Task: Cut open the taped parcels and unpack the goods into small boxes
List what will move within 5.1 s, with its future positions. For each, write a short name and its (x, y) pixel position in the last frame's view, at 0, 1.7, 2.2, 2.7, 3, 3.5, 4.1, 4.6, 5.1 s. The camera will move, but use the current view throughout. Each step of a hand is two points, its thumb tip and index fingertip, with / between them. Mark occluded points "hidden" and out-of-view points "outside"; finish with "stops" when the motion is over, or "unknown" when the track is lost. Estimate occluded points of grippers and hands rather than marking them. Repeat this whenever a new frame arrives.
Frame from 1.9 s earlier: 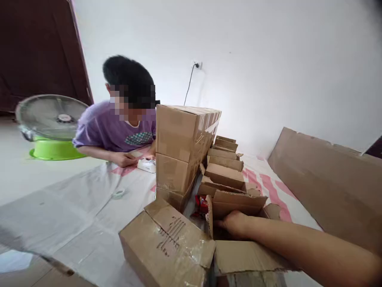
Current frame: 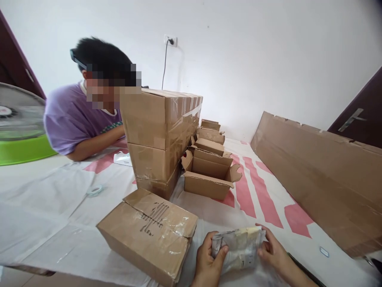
white and yellow plastic packet: (238, 248) (200, 190) stops
small cardboard parcel with black print: (149, 234) (149, 234) (147, 228) (226, 241) (246, 245) (248, 245) (247, 250) (247, 245) (248, 246)
green and black utility knife: (306, 271) (306, 271) (306, 271) (306, 271) (306, 271) (306, 236) (267, 224) (305, 229) (325, 236)
right hand: (257, 245)/(253, 229) (199, 252)/(210, 218) outside/(198, 227) (256, 286)/(256, 229) (283, 286)/(274, 245) (298, 235)/(297, 224) (245, 216)/(233, 213) (283, 223)/(268, 226) (298, 226)/(284, 228)

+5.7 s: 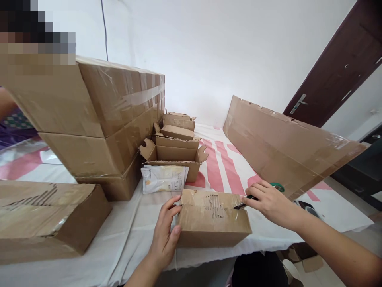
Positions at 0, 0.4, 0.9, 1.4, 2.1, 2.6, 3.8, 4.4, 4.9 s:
small cardboard parcel with black print: (213, 217) (213, 217) (214, 217) (214, 217) (214, 217) (214, 217) (214, 226) stops
green and black utility knife: (258, 197) (259, 199) (254, 215) hidden hidden hidden hidden hidden hidden
left hand: (177, 223)/(183, 210) (178, 222)/(184, 209) (178, 221)/(184, 207) (178, 221)/(183, 208) (178, 222)/(184, 209) (178, 222)/(183, 210) (182, 235)/(184, 242) stops
right hand: (254, 196)/(243, 201) (258, 202)/(253, 195) (253, 219)/(246, 212) (243, 205)/(237, 207) (240, 207)/(235, 207) (237, 205)/(235, 207) (235, 203)/(234, 207) (240, 201)/(239, 205) (237, 201)/(235, 208)

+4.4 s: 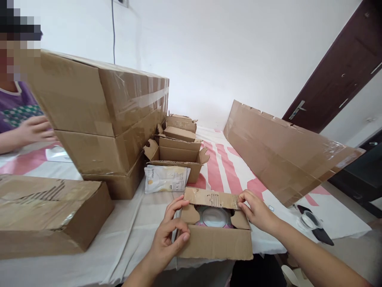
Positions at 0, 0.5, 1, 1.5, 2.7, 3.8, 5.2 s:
small cardboard parcel with black print: (215, 224) (216, 226) (215, 227) (216, 226) (215, 216) (213, 218) (216, 214)
left hand: (186, 230)/(186, 238) (186, 231)/(186, 238) (185, 226)/(185, 233) (187, 224)/(180, 200) (196, 234)/(184, 198) (180, 219)/(181, 209) (192, 229)/(189, 211)
right hand: (241, 202)/(239, 206) (238, 202)/(236, 208) (259, 217)/(259, 223) (255, 241)/(251, 235) (221, 209)/(216, 200) (241, 226)/(233, 213) (227, 226)/(216, 213)

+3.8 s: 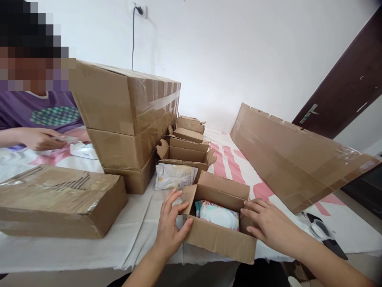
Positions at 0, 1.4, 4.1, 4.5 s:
small cardboard parcel with black print: (220, 217) (224, 215) hidden (179, 198)
teal pack of wet wipes: (217, 215) (214, 214) (219, 271) (205, 256)
left hand: (188, 215)/(189, 206) (199, 226)/(197, 208) unknown
right hand: (247, 228)/(239, 214) (232, 227)/(222, 214) (239, 275)/(219, 227) (228, 256)/(213, 219)

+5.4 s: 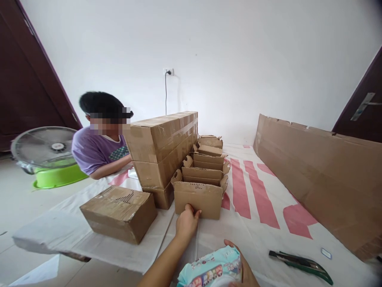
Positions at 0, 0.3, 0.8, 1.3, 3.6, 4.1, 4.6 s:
small cardboard parcel with black print: (199, 194) (201, 187) (201, 183) (201, 173) stops
teal pack of wet wipes: (211, 270) (211, 268) (211, 271) (215, 267) hidden hidden (194, 201)
left hand: (197, 211)/(193, 213) (199, 202)/(195, 204) (202, 198)/(198, 199) outside/(205, 245) unknown
right hand: outside/(224, 243) outside/(225, 242) outside/(225, 242) (231, 278)/(228, 238) unknown

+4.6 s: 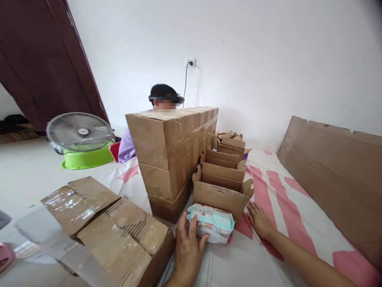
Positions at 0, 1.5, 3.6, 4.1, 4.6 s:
teal pack of wet wipes: (209, 222) (213, 203) stops
taped parcel with black stripes: (125, 246) (138, 247) outside outside outside
long taped cardboard parcel: (79, 204) (79, 204) (128, 275) (129, 285) (129, 285)
left hand: (200, 231)/(196, 218) (143, 284)/(146, 265) (62, 286)/(75, 264) unknown
right hand: (246, 213)/(245, 205) (259, 237)/(256, 224) (259, 241)/(255, 228) (260, 241)/(260, 230) outside

